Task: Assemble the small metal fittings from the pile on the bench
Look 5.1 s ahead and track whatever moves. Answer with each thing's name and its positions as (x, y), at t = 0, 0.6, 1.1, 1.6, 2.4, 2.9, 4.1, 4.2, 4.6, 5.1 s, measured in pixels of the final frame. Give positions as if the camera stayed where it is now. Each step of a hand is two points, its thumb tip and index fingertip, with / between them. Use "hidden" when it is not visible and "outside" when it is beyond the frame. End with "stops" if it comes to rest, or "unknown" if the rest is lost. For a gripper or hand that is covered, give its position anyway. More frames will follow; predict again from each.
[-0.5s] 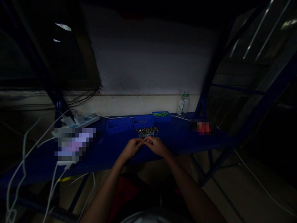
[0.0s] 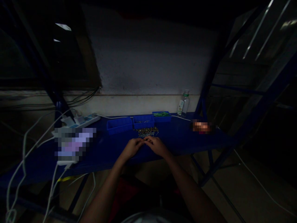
left hand: (144, 141)/(146, 145) (145, 141)/(146, 144) (145, 142)/(146, 145) (145, 142)/(146, 145) (143, 142)/(145, 143) (143, 141)/(144, 143) (139, 136)/(140, 136) stops

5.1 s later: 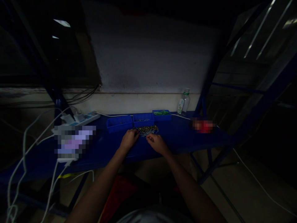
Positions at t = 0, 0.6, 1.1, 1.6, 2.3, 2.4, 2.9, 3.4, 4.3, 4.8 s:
left hand: (139, 134)/(139, 134) (138, 133)/(138, 134) (145, 139)/(145, 141) (144, 139)/(145, 140) (143, 139)/(144, 140) (143, 139)/(144, 140) (144, 139)/(145, 140) (144, 139)/(145, 140) stops

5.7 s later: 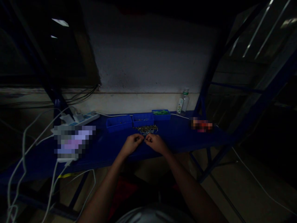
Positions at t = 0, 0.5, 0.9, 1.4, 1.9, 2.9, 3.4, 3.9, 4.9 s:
left hand: (143, 138)/(145, 139) (143, 138)/(144, 138) (144, 139)/(145, 140) (143, 137)/(144, 139) (143, 137)/(144, 138) (143, 137)/(144, 139) (143, 137)/(144, 138) (142, 137)/(144, 138) (124, 122)/(122, 121)

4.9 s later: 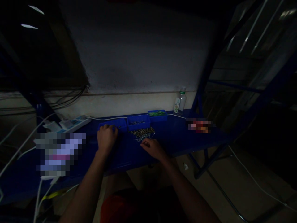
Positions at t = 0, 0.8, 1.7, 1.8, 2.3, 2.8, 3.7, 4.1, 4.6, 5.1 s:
left hand: (118, 128)/(115, 127) (136, 143)/(137, 143) (138, 145)/(140, 144) (138, 146)/(140, 142) (139, 147)/(140, 147) (139, 145)/(141, 145) (139, 145)/(141, 145) (140, 147)/(141, 146) (140, 147)/(143, 147) (138, 144)/(139, 145)

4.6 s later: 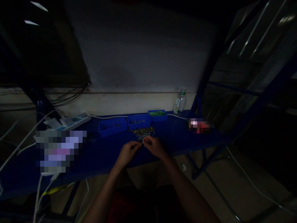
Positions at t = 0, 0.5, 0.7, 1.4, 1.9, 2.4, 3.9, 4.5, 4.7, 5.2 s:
left hand: (141, 145)/(143, 145) (138, 143)/(139, 143) (139, 145)/(141, 145) (141, 146)/(141, 148) (141, 145)/(141, 147) (139, 144)/(140, 146) (133, 124)/(131, 124) (139, 140)/(139, 141) (136, 137)/(137, 139) (137, 145)/(139, 144)
right hand: (144, 142)/(143, 142) (143, 145)/(142, 145) (142, 148)/(141, 148) (141, 146)/(141, 144) (143, 142)/(142, 142) (141, 147)/(141, 148) (150, 138)/(149, 136) (145, 141)/(144, 140) (145, 141)/(144, 141) (144, 143)/(142, 143)

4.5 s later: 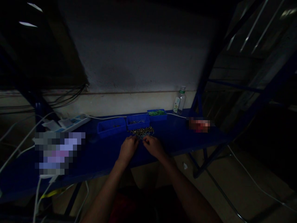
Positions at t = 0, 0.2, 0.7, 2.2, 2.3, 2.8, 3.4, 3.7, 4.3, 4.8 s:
right hand: (145, 141)/(143, 141) (144, 141)/(143, 141) (143, 143)/(141, 143) (141, 145)/(140, 146) (141, 145)/(140, 146) (141, 145)/(141, 147) (140, 146)/(140, 146) (141, 145)/(140, 145) (143, 142)/(141, 143) (141, 146)/(140, 147)

